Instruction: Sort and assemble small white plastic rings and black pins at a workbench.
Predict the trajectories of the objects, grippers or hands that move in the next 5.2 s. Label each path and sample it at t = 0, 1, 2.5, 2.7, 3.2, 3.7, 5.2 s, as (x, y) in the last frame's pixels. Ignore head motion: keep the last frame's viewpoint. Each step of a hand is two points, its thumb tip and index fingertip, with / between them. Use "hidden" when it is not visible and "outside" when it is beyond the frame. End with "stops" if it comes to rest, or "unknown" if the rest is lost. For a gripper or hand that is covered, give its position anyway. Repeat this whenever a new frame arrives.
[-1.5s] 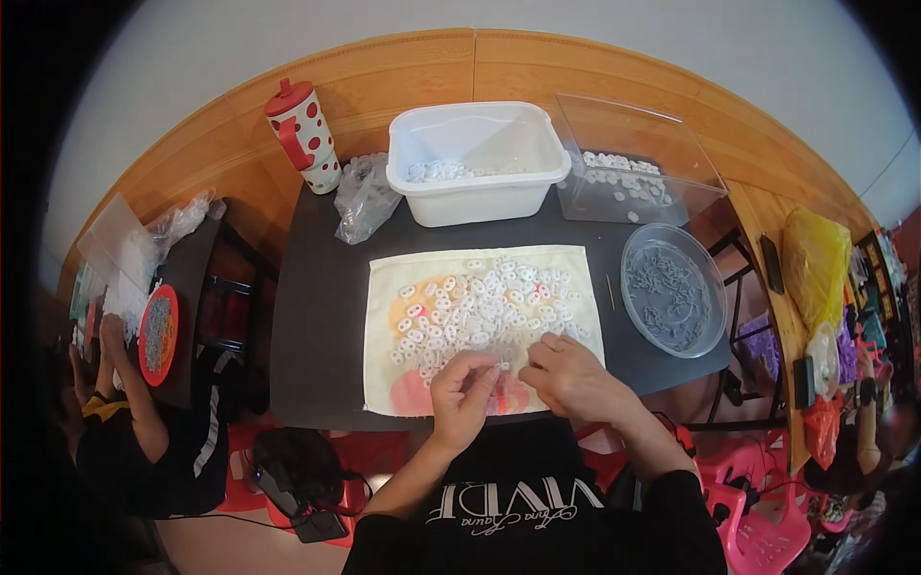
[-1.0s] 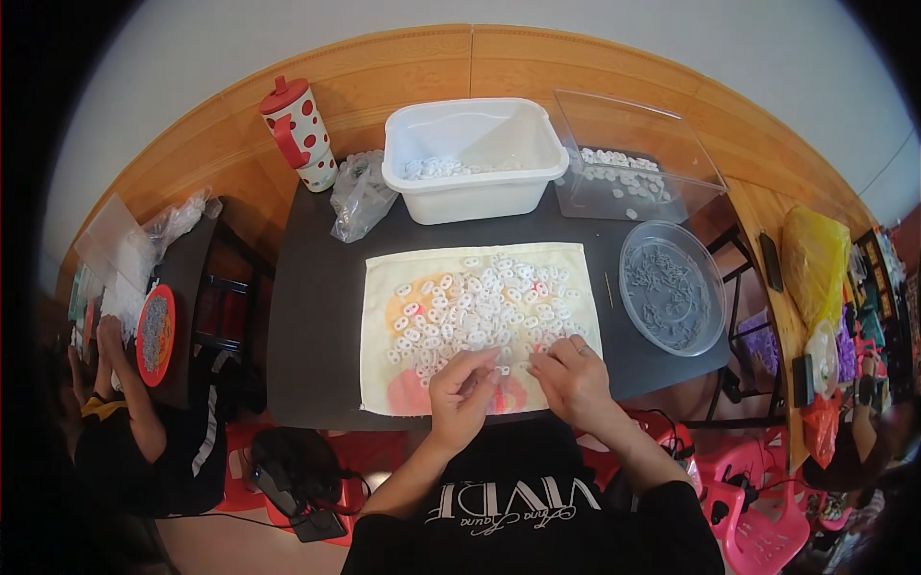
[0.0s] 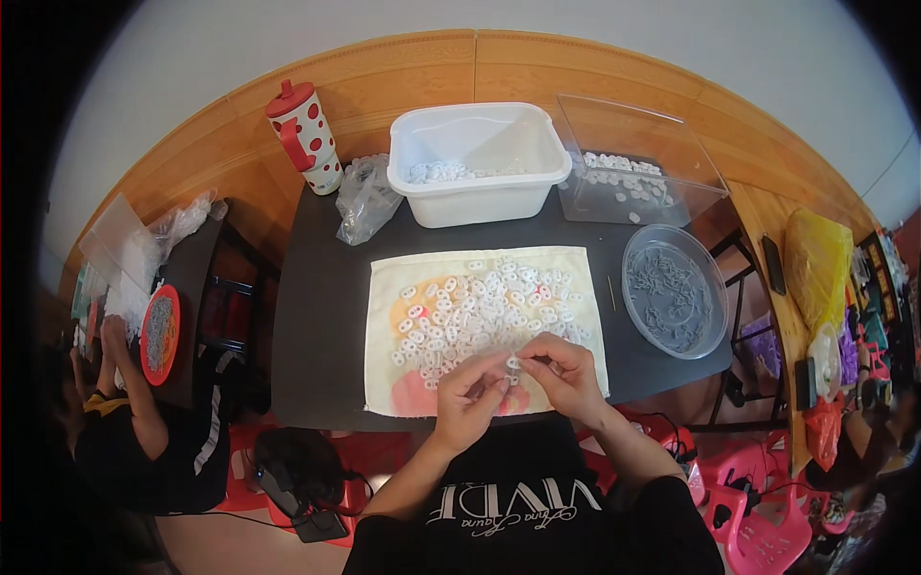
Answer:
small white plastic base piece: (512, 379) (513, 377) hidden hidden hidden (666, 153) hidden
white oval plastic ring: (514, 362) (513, 369) hidden hidden hidden (666, 151) hidden
left hand: (501, 381)/(508, 352) (505, 379)/(510, 361) (494, 396)/(506, 386) (497, 396)/(509, 386) (500, 390)/(508, 379) stops
right hand: (523, 364)/(519, 358) (526, 372)/(522, 366) (538, 403)/(522, 393) (538, 403)/(522, 393) (532, 398)/(521, 391) (679, 160)/(679, 154) (526, 349)/(524, 337)

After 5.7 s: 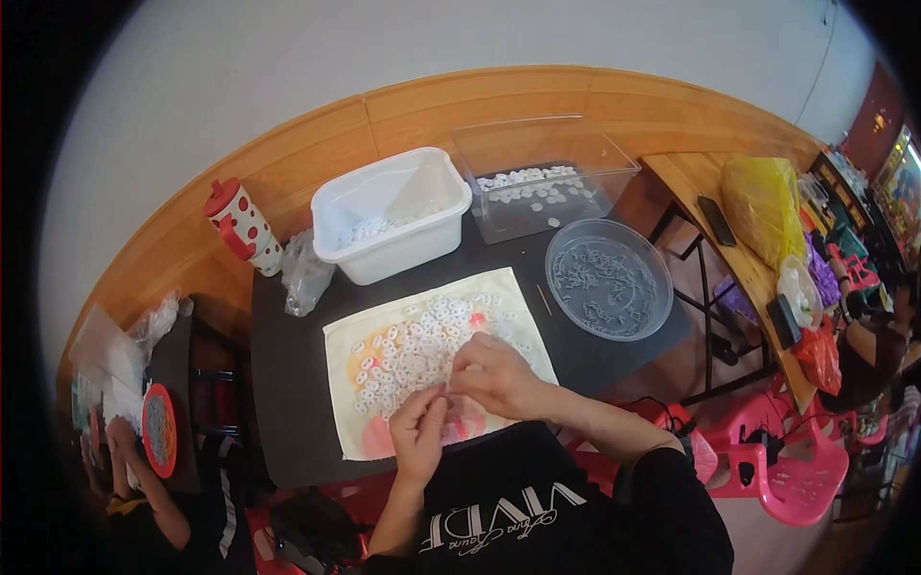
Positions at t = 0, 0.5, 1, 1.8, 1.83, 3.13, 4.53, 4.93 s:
small white plastic base piece: (446, 388) (458, 402) (463, 404) hidden hidden (470, 404) (456, 397) (428, 391)
pinch of small dark pins: hidden hidden hidden hidden hidden (461, 391) (474, 379) (474, 376)
left hand: (441, 401)/(446, 388) (453, 406)/(455, 397) (460, 409)/(464, 400) (462, 407)/(466, 398) (462, 407)/(467, 397) (466, 412)/(457, 379) (451, 405)/(447, 389) (425, 401)/(422, 389)
right hand: (464, 392)/(459, 387) (557, 323)/(552, 317) (595, 304)/(586, 298) (593, 302)/(585, 295) (595, 297)/(587, 291) (470, 398)/(466, 395) (480, 384)/(472, 378) (471, 410)/(454, 404)

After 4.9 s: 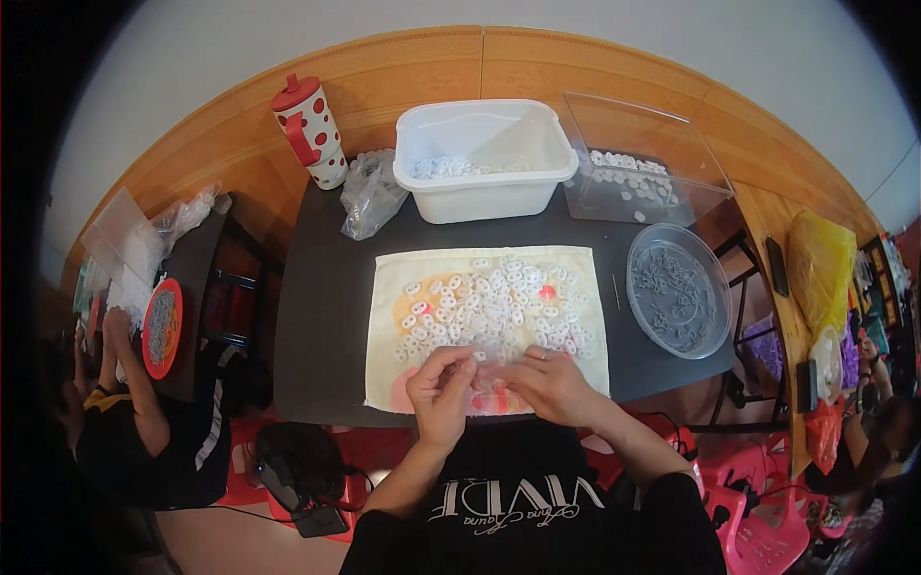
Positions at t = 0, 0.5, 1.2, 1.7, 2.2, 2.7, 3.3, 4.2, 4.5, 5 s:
small white plastic base piece: (479, 355) (513, 370) (519, 368) (518, 369) stops
left hand: (473, 364)/(474, 351) (506, 377)/(508, 360) (512, 374)/(504, 342) (509, 375)/(504, 350) (515, 381)/(514, 359) stops
right hand: (516, 385)/(502, 375) (536, 354)/(535, 346) (528, 357)/(528, 347) (528, 359)/(527, 352) (525, 367)/(522, 364) (532, 363)/(525, 355) (526, 365)/(514, 345) stops

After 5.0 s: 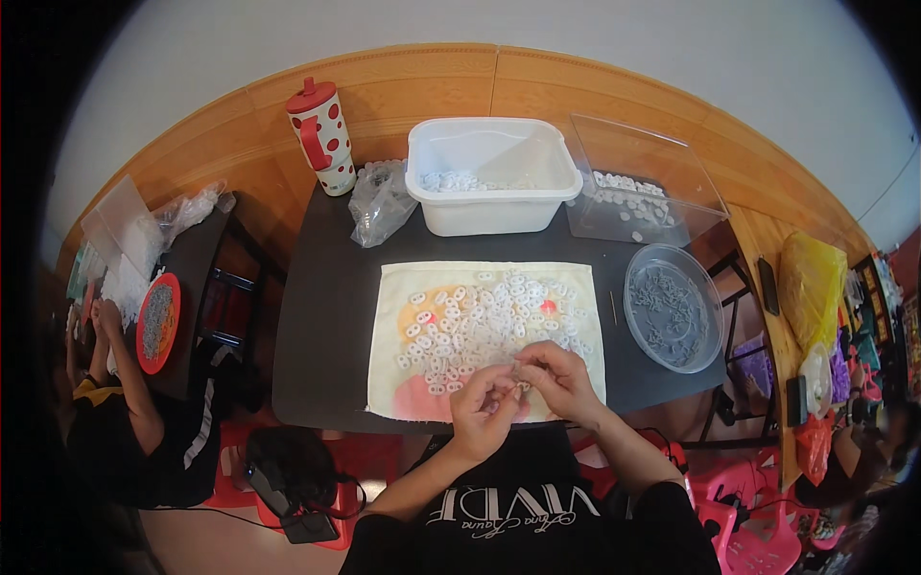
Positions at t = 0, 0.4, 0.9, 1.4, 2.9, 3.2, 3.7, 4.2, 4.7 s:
left hand: (513, 389)/(511, 367) (513, 389)/(509, 367) (513, 389)/(510, 370) (511, 390)/(514, 374) (512, 391)/(512, 378) (513, 390)/(513, 377) (515, 386)/(514, 364) (515, 389)/(519, 366) (518, 396)/(525, 381)
right hand: (522, 371)/(521, 360) (530, 372)/(525, 353) (527, 377)/(521, 363) (524, 376)/(523, 370) (525, 380)/(521, 374) (526, 377)/(521, 366) (530, 385)/(530, 361) (535, 385)/(534, 363) (556, 379)/(556, 370)

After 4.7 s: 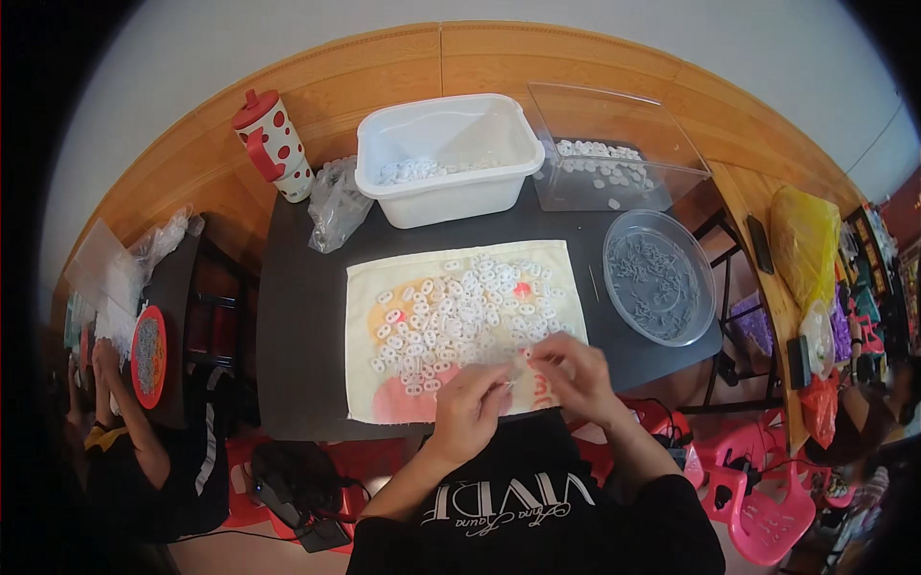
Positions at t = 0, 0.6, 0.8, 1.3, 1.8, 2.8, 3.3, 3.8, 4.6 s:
white oval plastic ring: hidden hidden hidden hidden (512, 368) (506, 378) (503, 378) stops
left hand: (501, 387)/(506, 372) (498, 386)/(504, 354) (499, 386)/(503, 353) (498, 386)/(503, 353) (496, 388)/(505, 352) (498, 388)/(505, 370) (495, 386)/(503, 362) stops
right hand: (539, 366)/(536, 358) (539, 362)/(537, 353) (546, 357)/(542, 347) (539, 368)/(530, 360) (523, 370)/(518, 362) (521, 377)/(512, 373) (523, 384)/(509, 378) (522, 392)/(507, 385) (518, 384)/(512, 380)

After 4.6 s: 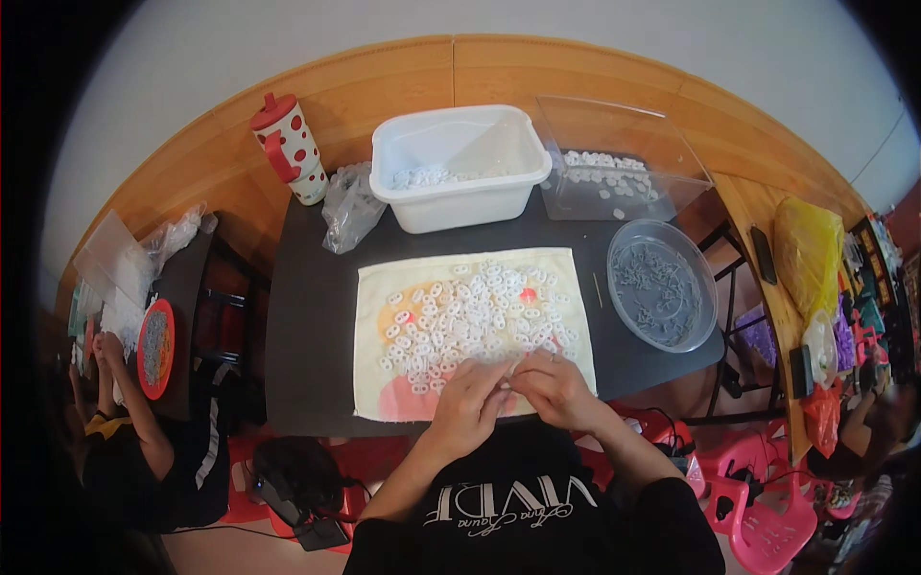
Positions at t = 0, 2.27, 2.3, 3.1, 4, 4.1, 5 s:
left hand: (501, 390)/(511, 361) (418, 362)/(417, 343) (421, 364)/(419, 345) (490, 395)/(487, 380) (483, 385)/(486, 383) (475, 381)/(477, 382) (481, 379)/(483, 376)
right hand: (521, 387)/(515, 382) (505, 377)/(500, 367) (503, 374)/(498, 363) (500, 368)/(495, 356) (516, 388)/(517, 382) (578, 343)/(577, 335) (663, 305)/(662, 297)

